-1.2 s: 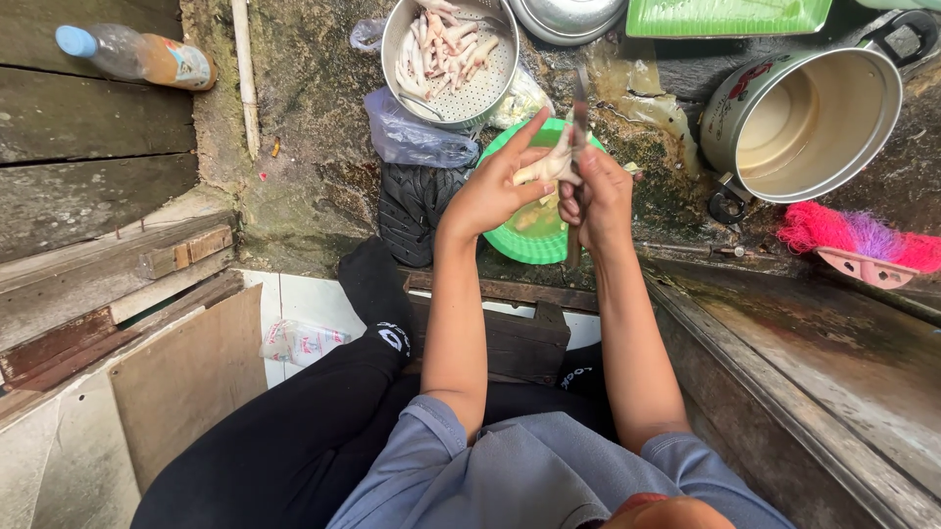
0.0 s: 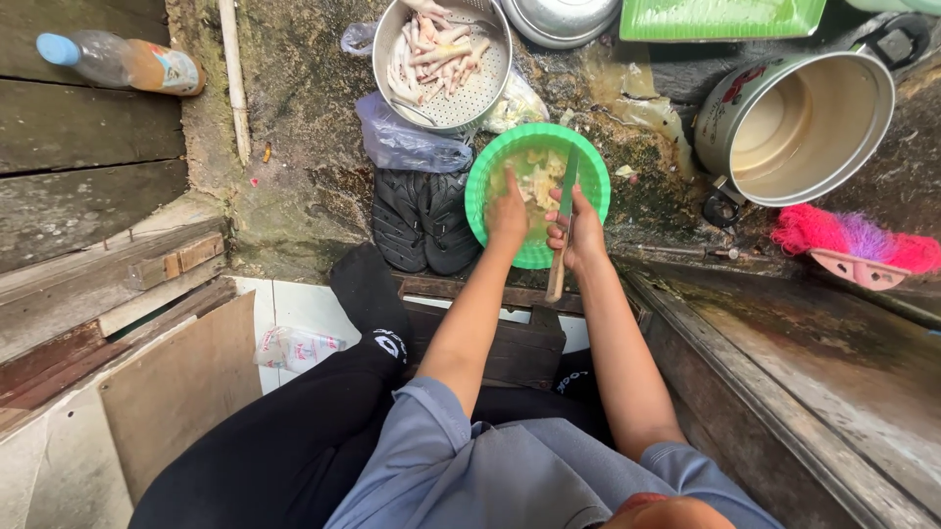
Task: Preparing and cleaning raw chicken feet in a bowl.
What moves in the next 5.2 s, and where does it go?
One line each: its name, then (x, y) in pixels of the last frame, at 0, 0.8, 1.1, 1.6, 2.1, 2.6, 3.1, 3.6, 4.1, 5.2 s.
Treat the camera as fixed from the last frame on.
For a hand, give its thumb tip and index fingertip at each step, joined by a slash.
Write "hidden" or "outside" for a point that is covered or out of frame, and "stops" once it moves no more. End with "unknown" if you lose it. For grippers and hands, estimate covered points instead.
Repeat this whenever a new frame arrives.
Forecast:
kitchen knife with wooden handle: (565, 220) (580, 187) (580, 184) (579, 182) (594, 173) (576, 176) (592, 183) (577, 186) (571, 194) (628, 214)
raw chicken foot: hidden (553, 174) (552, 177) (557, 195) (562, 194) (545, 161) (561, 170) (557, 179) (555, 192) (538, 158)
left hand: (518, 206)/(506, 168) (568, 178)/(569, 171) (574, 183)/(576, 180) (572, 202)/(558, 199) (575, 198)/(570, 184) (557, 163)/(562, 154) (576, 175)/(582, 176) (571, 187)/(575, 181) (561, 200)/(562, 182) (570, 197)/(564, 157)
right hand: (579, 183)/(552, 191) (579, 181)/(577, 159) (578, 186)/(582, 172) (583, 178)/(570, 191) (602, 157)/(575, 195) (586, 174)/(588, 140) (596, 179)/(588, 167) (580, 181)/(570, 187) (583, 169)/(559, 191) (683, 167)/(572, 178)

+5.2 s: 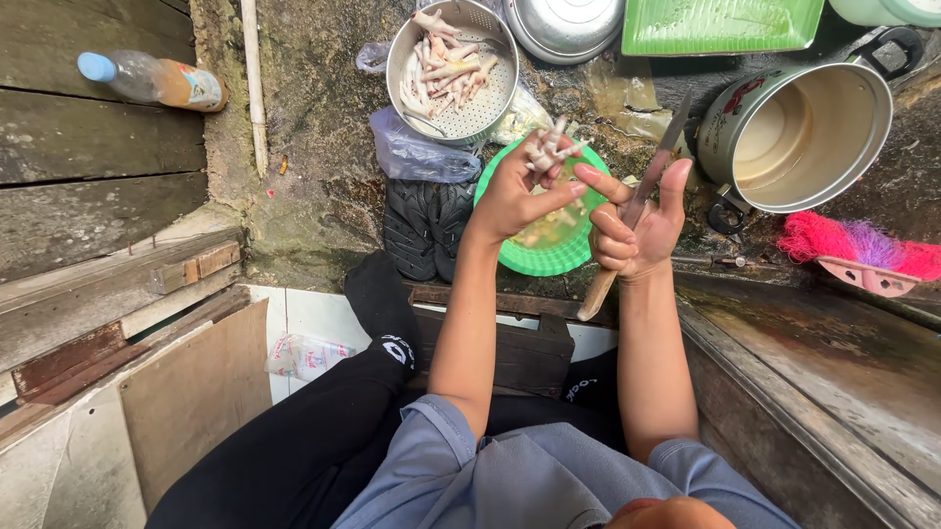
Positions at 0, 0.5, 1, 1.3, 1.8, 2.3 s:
kitchen knife with wooden handle: (635, 209) (641, 209) (638, 212) (636, 188) (585, 180) (593, 173)
raw chicken foot: (547, 154) (558, 175) (547, 163) (551, 155) (560, 156) (568, 157)
left hand: (578, 192)/(572, 153) (592, 199)/(586, 179) (572, 174)/(578, 167) (566, 167)/(571, 141) (574, 170)/(574, 175) (582, 160)/(590, 174)
right hand: (689, 163)/(580, 173) (697, 168)/(599, 191) (692, 166)/(581, 184) (699, 157)/(585, 149) (586, 190)/(592, 151) (596, 170)/(590, 156)

